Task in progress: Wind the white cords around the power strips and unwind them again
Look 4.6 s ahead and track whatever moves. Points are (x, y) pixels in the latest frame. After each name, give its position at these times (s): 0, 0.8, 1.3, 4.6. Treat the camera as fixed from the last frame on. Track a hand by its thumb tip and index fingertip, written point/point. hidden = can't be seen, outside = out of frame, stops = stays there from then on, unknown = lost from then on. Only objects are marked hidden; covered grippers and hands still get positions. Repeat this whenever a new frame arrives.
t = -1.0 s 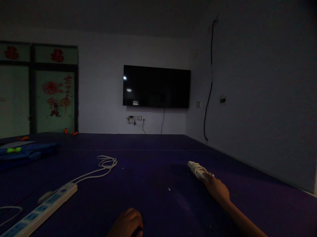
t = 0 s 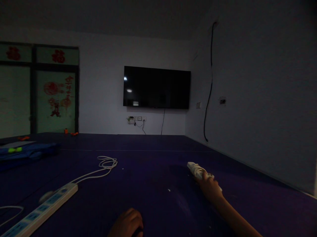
plain white power strip with cord: (202, 176) (211, 168) (205, 179) (210, 181)
right hand: (201, 181)/(197, 177) (211, 175)/(210, 168) (207, 174)/(208, 170) (223, 178)/(219, 182)

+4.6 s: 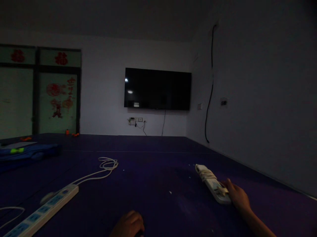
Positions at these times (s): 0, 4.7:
right hand: (226, 180)/(221, 184) outside/(138, 224)

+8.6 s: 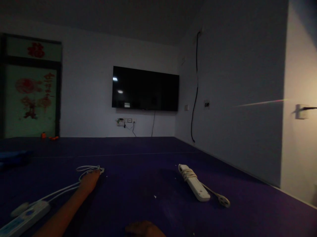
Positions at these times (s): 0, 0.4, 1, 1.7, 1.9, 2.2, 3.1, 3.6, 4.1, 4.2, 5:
white power strip with blue sockets and cord: hidden (41, 225) (59, 232) outside (27, 235) (30, 234) outside outside outside outside outside

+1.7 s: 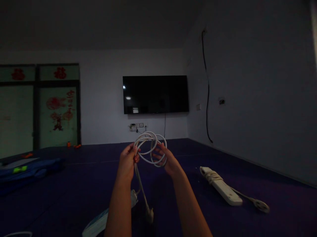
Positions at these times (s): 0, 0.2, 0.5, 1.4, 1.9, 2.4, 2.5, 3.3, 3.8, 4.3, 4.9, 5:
white power strip with blue sockets and cord: (103, 221) (99, 222) (101, 219) (107, 222) (103, 223) (103, 224) (104, 223) (111, 219) (107, 222) (105, 223) (108, 219) (109, 220)
left hand: (140, 146)/(138, 146) (139, 146)/(138, 146) (143, 147)/(141, 150) (149, 147)/(147, 142) (136, 144)/(133, 144) (141, 144)/(139, 144) (142, 143)/(140, 144) (154, 145)/(152, 147) (154, 146)/(147, 144) (152, 152)/(151, 139) (149, 149)/(149, 142) (150, 152)/(149, 141)
right hand: (161, 143)/(155, 143) (158, 145)/(151, 145) (161, 143)/(154, 145) (154, 144)/(152, 146) (155, 141)/(160, 137) (149, 146)/(156, 146) (149, 147)/(157, 145) (157, 149)/(158, 145) (158, 149)/(154, 142) (158, 149)/(154, 141) (157, 150)/(151, 148) (156, 150)/(152, 144)

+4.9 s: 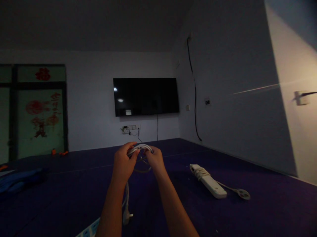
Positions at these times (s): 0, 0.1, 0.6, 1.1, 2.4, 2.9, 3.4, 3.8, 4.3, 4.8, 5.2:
white power strip with blue sockets and cord: (94, 228) (94, 229) (91, 229) (92, 229) (91, 230) (98, 226) (98, 226) (98, 227) (98, 227) (97, 227) (86, 233)
left hand: (138, 150)/(138, 143) (139, 153)/(138, 143) (140, 154)/(139, 153) (134, 159)/(132, 158) (132, 151)/(128, 148) (137, 163)/(134, 166) (138, 164)/(136, 167) (134, 154)/(131, 148) (128, 152)/(124, 158) (119, 143)/(121, 142) (122, 142)/(126, 139)
right hand: (147, 150)/(141, 150) (146, 151)/(142, 145) (141, 155)/(137, 141) (138, 162)/(128, 150) (134, 164)/(128, 161) (136, 165)/(136, 166) (140, 157)/(138, 153) (143, 155)/(141, 151) (151, 150)/(150, 149) (151, 162)/(152, 152) (138, 179)/(133, 158)

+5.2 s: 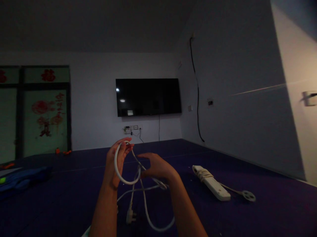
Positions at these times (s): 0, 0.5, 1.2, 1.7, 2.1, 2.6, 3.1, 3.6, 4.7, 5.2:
white power strip with blue sockets and cord: (90, 230) (92, 230) (95, 229) (97, 227) (99, 227) (99, 225) (99, 227) (99, 227) (152, 177) (158, 161)
left hand: (125, 142)/(129, 139) (135, 144)/(133, 140) (150, 175)/(148, 168) (150, 186)/(148, 189) (155, 196)/(154, 194) (153, 192)/(152, 189) (133, 174)/(129, 177) (133, 170)/(130, 170) (146, 179)/(144, 163) (168, 178)/(163, 156)
right hand: (140, 179)/(135, 158) (138, 160)/(133, 160) (158, 146)/(157, 148) (164, 155)/(165, 156) (170, 162)/(171, 164) (170, 164)/(171, 166) (140, 185)/(139, 182) (134, 203)/(130, 200) (164, 135)/(159, 138) (186, 135)/(178, 135)

